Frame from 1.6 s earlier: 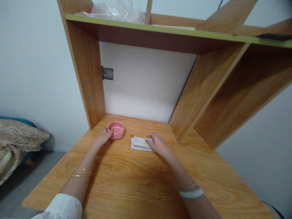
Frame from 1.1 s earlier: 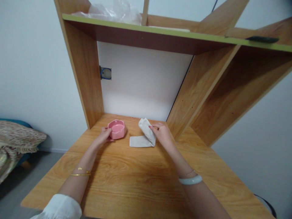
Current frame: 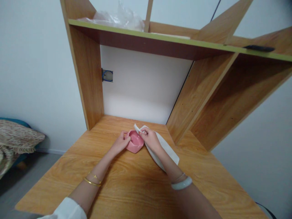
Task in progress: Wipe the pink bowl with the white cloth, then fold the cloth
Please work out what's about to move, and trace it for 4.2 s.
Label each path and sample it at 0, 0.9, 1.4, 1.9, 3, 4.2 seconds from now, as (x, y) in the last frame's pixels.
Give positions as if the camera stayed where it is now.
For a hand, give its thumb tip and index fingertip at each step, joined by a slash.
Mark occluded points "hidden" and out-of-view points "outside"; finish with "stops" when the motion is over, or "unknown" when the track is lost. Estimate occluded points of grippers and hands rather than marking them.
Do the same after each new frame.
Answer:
white cloth: (163, 148) (164, 154) (164, 157) stops
left hand: (130, 137)/(129, 135) (143, 149)/(135, 132) (137, 149)/(136, 133) (142, 149)/(135, 132) (140, 147)/(134, 131) (138, 147)/(134, 131)

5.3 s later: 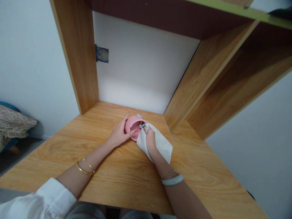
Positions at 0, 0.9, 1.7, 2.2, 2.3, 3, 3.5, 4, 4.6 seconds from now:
left hand: (135, 132)/(128, 114) (133, 130)/(129, 114) (131, 132)/(130, 116) (130, 132)/(130, 117) (131, 133)/(131, 118) (135, 133)/(131, 118) (132, 133)/(132, 119) stops

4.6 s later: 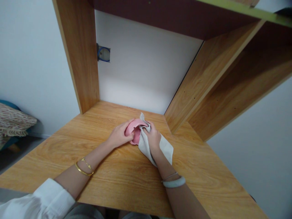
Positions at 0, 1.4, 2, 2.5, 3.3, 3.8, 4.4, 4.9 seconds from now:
pink bowl: (135, 131) (134, 130) (135, 126) (135, 129) (131, 124) (122, 118) (129, 118) (159, 124)
white cloth: (161, 146) (160, 145) (159, 144) (159, 145) (160, 146) (153, 146) (133, 158) (135, 158)
left hand: (133, 134)/(134, 119) (134, 133)/(133, 117) (134, 134)/(131, 116) (134, 131)/(131, 117) (127, 123)/(125, 118) (117, 116)/(117, 119) (124, 118)/(121, 115) (128, 125)/(130, 126)
right hand: (143, 128)/(145, 122) (143, 129)/(145, 121) (143, 127)/(149, 119) (144, 128)/(146, 121) (146, 126)/(148, 121) (154, 133)/(154, 134) (138, 119)/(139, 116) (167, 126)/(162, 130)

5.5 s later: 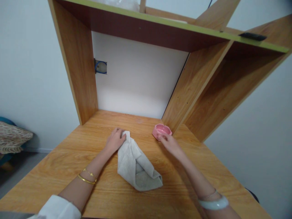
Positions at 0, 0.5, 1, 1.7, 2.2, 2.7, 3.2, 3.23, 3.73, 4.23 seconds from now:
white cloth: (136, 165) (133, 158) (130, 157) (137, 148) (132, 145) (133, 146) (128, 148) (127, 149) (118, 168) (126, 175)
left hand: (125, 135)/(125, 132) (116, 133)/(117, 131) (111, 131)/(113, 131) (113, 132)/(112, 129) (103, 128)/(105, 123) (125, 136)/(123, 136) (106, 144)/(106, 145) (103, 146)/(103, 148) (80, 185)/(81, 174) outside/(96, 198)
right hand: (159, 136)/(158, 139) (143, 144)/(145, 147) (142, 146)/(143, 147) (147, 134)/(146, 133) (145, 138)/(144, 138) (151, 155)/(149, 149) (154, 164)/(156, 163) (154, 165)/(157, 164) (156, 180)/(151, 175) (176, 203)/(172, 199)

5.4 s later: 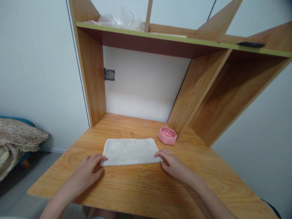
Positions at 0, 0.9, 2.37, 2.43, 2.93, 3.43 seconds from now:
white cloth: (131, 151) (137, 156) (119, 155) (120, 155) (147, 153) (171, 149)
left hand: (101, 166)/(106, 159) (115, 146)/(116, 140) (102, 150)/(101, 150) (104, 150)/(102, 153) (119, 158)/(118, 153) (126, 143)/(123, 140)
right hand: (162, 161)/(154, 157) (159, 149)/(160, 148) (129, 138)/(128, 138) (133, 139)/(136, 145) (159, 151)/(163, 155) (176, 145)/(177, 146)

